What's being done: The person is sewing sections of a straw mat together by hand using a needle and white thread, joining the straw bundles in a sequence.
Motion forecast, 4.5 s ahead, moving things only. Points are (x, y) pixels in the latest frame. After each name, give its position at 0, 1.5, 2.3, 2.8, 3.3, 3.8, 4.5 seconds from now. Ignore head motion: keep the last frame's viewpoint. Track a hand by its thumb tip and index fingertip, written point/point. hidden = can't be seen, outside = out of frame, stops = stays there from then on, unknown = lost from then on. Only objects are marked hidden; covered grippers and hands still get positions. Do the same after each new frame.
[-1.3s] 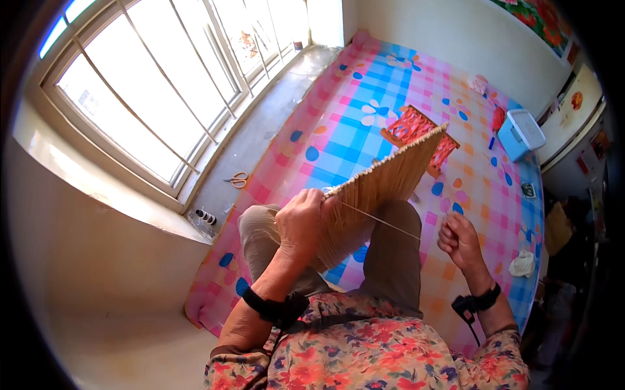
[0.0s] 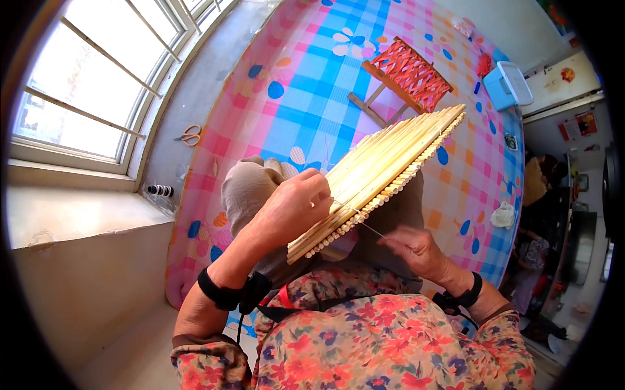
straw mat: (373, 177) (389, 144) (358, 142) (343, 153) (361, 162) stops
needle with white thread: (371, 229) (380, 241) (410, 204) (424, 190) (420, 229) (416, 259) (461, 201)
left hand: (327, 195)/(322, 197) (337, 206)/(330, 204) (309, 198)/(294, 193) (313, 212)/(298, 207) (392, 291)/(416, 254) (345, 286)/(347, 282) (319, 269)/(321, 248)
right hand: (388, 244)/(381, 244) (396, 270)/(395, 282) (468, 220)/(464, 222) (493, 198)/(492, 200) (405, 273)/(407, 267) (456, 243)/(456, 240) (545, 152)/(536, 137)

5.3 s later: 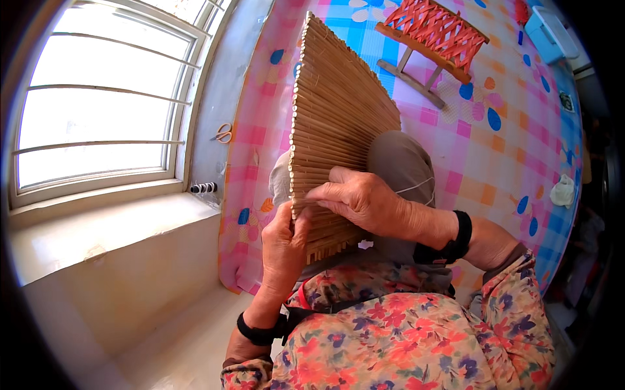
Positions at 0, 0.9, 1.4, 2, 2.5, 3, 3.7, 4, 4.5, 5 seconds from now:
straw mat: (337, 132) (315, 136) (298, 136) (304, 139) (364, 147) (373, 139) (418, 138) (433, 146) (405, 135) (413, 124)
needle with white thread: (308, 198) (296, 199) (287, 200) (298, 206) (354, 220) (355, 219) (373, 218) (378, 215) (353, 204) (351, 196)
left hand: (306, 211)/(302, 202) (299, 233)/(298, 219) (290, 233)/(291, 219) (303, 241)/(299, 223) (338, 244)/(332, 221) (341, 244)/(332, 218) (347, 233)/(344, 211) (353, 222)/(350, 203) (336, 208)/(324, 190) (331, 199)/(323, 180)
right hand: (321, 206)/(315, 197) (313, 205)/(305, 199) (304, 202)/(297, 199) (325, 212)/(321, 209) (367, 226)/(356, 217) (372, 230)/(365, 216) (384, 239)/(376, 226) (391, 231)/(381, 218) (367, 218)/(361, 206) (366, 209)/(362, 198)

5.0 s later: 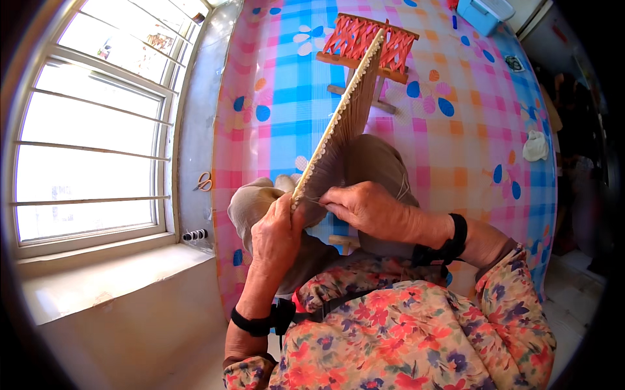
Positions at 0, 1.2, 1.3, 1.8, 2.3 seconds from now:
straw mat: (342, 127) (330, 126) (327, 125) (325, 125) (310, 134)
needle with white thread: (314, 201) (295, 188) (293, 188) (293, 187) (283, 185)
left hand: (300, 208)/(290, 195) (284, 196)/(282, 192) (283, 195)/(280, 192) (281, 193)/(279, 192) (267, 191)/(270, 191)
right hand: (329, 208)/(324, 200) (309, 198)/(301, 191) (309, 198)/(299, 191) (310, 195)/(300, 187) (296, 190)/(289, 184)

